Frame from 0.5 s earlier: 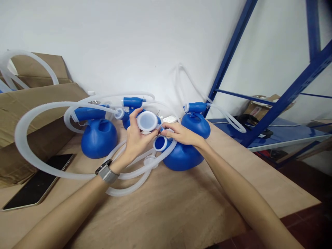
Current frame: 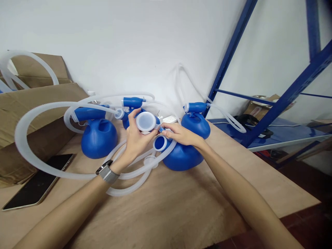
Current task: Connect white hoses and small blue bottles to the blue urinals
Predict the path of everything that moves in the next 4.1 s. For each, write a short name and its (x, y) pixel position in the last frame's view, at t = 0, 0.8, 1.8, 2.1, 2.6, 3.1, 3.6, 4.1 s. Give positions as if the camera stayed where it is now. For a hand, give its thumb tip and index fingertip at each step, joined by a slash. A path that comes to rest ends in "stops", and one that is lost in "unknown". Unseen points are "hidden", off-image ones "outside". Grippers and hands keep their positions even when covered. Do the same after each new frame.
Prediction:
small blue bottle with white cap: (148, 124) (149, 123) (150, 124) (149, 121) (151, 122) (154, 125) stops
left hand: (158, 127)/(141, 109) (159, 128)/(143, 108) (164, 129)/(145, 109) (163, 128)/(143, 109) (162, 129)/(144, 103) (155, 124)/(153, 128) (156, 125)/(156, 127) (158, 129)/(156, 133)

